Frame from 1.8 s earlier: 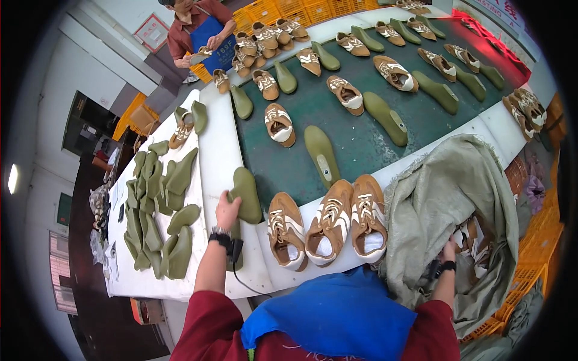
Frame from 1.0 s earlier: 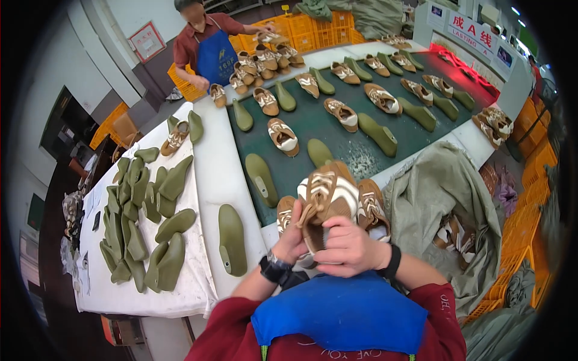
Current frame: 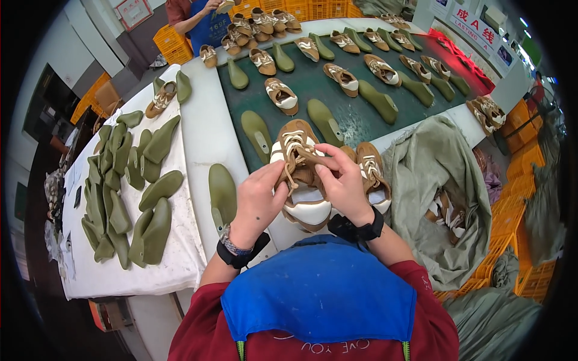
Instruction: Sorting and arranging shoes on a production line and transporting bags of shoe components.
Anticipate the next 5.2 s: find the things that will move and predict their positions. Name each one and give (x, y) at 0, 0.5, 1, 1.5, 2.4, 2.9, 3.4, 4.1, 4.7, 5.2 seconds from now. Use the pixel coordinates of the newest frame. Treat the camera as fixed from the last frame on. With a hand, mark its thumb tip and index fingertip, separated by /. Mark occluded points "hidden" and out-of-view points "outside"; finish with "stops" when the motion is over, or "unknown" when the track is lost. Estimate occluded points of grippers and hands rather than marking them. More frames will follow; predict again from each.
brown and white sneaker upper: (301, 173) (170, 118) (170, 118) (170, 118) (170, 118) hidden hidden hidden hidden hidden
brown and white sneaker upper: hidden hidden hidden (424, 222) (339, 170) (186, 100) (186, 100) hidden hidden hidden
brown and white sneaker upper: hidden hidden hidden hidden hidden hidden hidden (422, 200) (447, 200) (292, 98)
left hand: (283, 180)/(285, 161) (244, 141)/(235, 127) (335, 204)/(339, 192) (349, 207)/(351, 198) (382, 164)/(389, 170) (240, 155)/(253, 156) (365, 177)/(367, 173) (370, 178)/(370, 172) (395, 208)/(410, 191) (292, 157)/(280, 135)
right hand: (315, 169)/(314, 149) (420, 191)/(421, 184) (427, 214)/(435, 209) (420, 214)/(426, 216) (385, 239)/(396, 229) (405, 217)/(406, 210) (430, 223)/(430, 222) (411, 203)/(410, 203) (427, 216)/(431, 211) (419, 221)/(422, 210)

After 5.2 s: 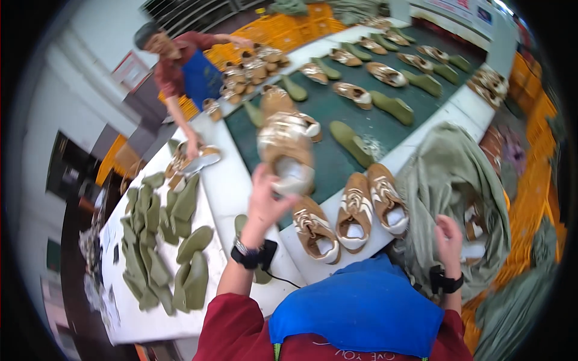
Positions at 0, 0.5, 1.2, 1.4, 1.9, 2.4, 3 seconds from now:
brown and white sneaker upper: (284, 144) (190, 172) stops
brown and white sneaker upper: (473, 248) (458, 247) (474, 203) (481, 174) (424, 207) (359, 200) (359, 214)
left hand: (295, 203)/(279, 186) (376, 258)/(379, 239) (380, 249)/(386, 230) (382, 233)/(386, 201) (376, 252)/(378, 218) (337, 232)/(343, 223) (350, 246)/(354, 226)
right hand: (436, 230)/(437, 219) (457, 247)/(466, 229) (448, 246)/(455, 236) (487, 185)/(483, 179) (464, 166)/(456, 154) (358, 216)/(358, 183) (431, 189)/(427, 178)

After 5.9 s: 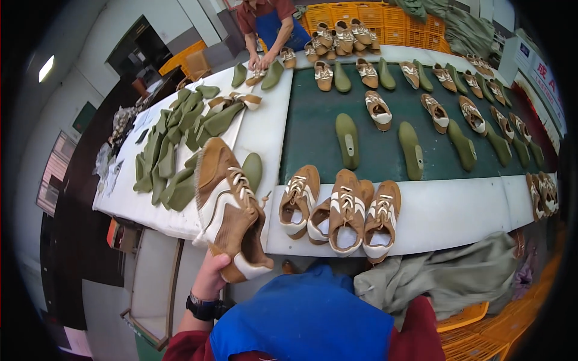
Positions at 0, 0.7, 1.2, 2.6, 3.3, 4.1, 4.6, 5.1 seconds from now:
green plastic shoe last: (252, 171) (252, 171) (252, 171) (291, 137) (297, 141) (297, 141) (297, 139) (302, 145)
green plastic shoe last: (183, 192) (183, 192) (185, 186) (210, 203) (199, 193) (204, 182) (211, 198) (212, 197)
brown and white sneaker upper: (230, 209) (248, 170) (239, 97) (239, 97) (239, 97) (239, 97) (239, 97) hidden
brown and white sneaker upper: (299, 200) (299, 200) (299, 200) hidden (263, 201) (313, 111) (336, 117) (336, 117)
grey-green woven sack: (438, 275) (415, 266) stops
left hand: (224, 256)/(232, 227) (196, 189)/(220, 183) (179, 202)/(173, 193) (204, 219)/(202, 206) (245, 205)/(249, 185) (219, 188)/(215, 175) (207, 214)/(201, 202) (208, 211)/(203, 197)
right hand: (454, 265)/(464, 261) (221, 193)/(227, 166) (233, 138)/(241, 128) (292, 158)/(289, 148) (273, 209)/(274, 190) (321, 131)/(317, 123) (305, 138)/(310, 131) (301, 159)/(301, 147)

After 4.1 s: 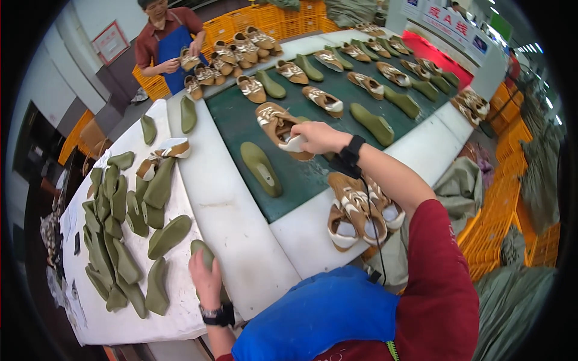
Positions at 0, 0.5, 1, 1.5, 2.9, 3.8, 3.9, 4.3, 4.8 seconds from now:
green plastic shoe last: (261, 168) (260, 169) (271, 171) (290, 159) stops
green plastic shoe last: (206, 266) (210, 277) (210, 275) (226, 256) (207, 245) (207, 245) (207, 245) (225, 252) (222, 251)
brown and white sneaker upper: (358, 208) (358, 208) (358, 208) (350, 201) (268, 229) (240, 265) (245, 258) (259, 180) (247, 151)
brown and white sneaker upper: (284, 131) (299, 128) stops
left hand: (217, 262)/(203, 250) (213, 294)/(197, 286) (211, 291)/(195, 280) (232, 258)/(215, 244) (256, 249)/(252, 235) (247, 268)/(234, 261) (252, 267)/(235, 257) (240, 262)/(233, 255) (240, 271)/(239, 268)
right hand: (304, 148)/(295, 141) (267, 163)/(267, 154) (277, 186)/(268, 174) (357, 228)/(363, 205) (290, 230)/(280, 216) (289, 286)/(282, 273) (288, 282)/(283, 268) (270, 190)/(270, 175) (255, 170)/(254, 166)

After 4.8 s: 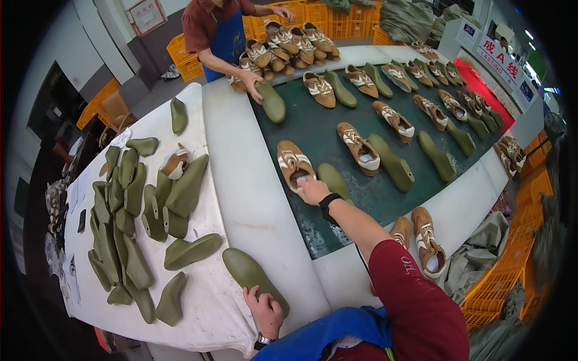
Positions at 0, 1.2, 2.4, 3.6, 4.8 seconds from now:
green plastic shoe last: (256, 282) (273, 283) (266, 276) (286, 278) hidden
brown and white sneaker upper: (296, 169) (311, 163) (311, 163) (311, 163) hidden
brown and white sneaker upper: (400, 233) (369, 255) (371, 255) (387, 307) hidden
brown and white sneaker upper: (428, 241) (428, 241) (428, 241) (398, 247) hidden
left hand: (270, 302)/(270, 300) (348, 276)/(350, 261) (280, 292)/(262, 272) (353, 286)/(349, 262) unknown
right hand: (301, 192)/(300, 186) (383, 269)/(382, 255) (375, 296)/(379, 286) (421, 258)/(421, 249) unknown

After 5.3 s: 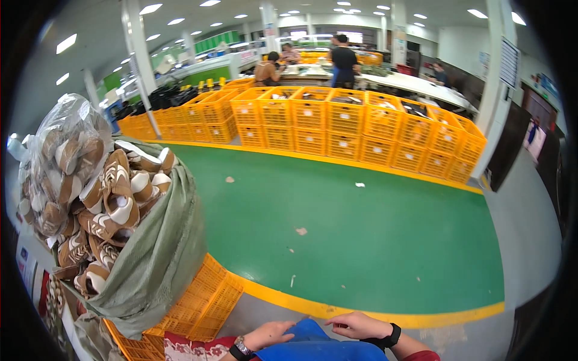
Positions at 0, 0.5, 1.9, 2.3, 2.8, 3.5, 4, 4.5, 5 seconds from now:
left hand: (293, 335)/(295, 323) (275, 205)/(273, 198) (139, 162)/(135, 166) (129, 141)/(128, 140) (109, 157)/(108, 159) (74, 156)/(71, 154) (82, 156)/(82, 155) (74, 154)/(72, 153) (73, 158)/(71, 159)
right hand: (335, 330)/(328, 323) (312, 180)/(308, 180) (138, 109)/(137, 111) (166, 147)/(167, 148) (123, 151)/(124, 152) (73, 152)/(72, 152) (78, 151)/(78, 152) (81, 151)/(81, 152) (74, 155)/(72, 160)

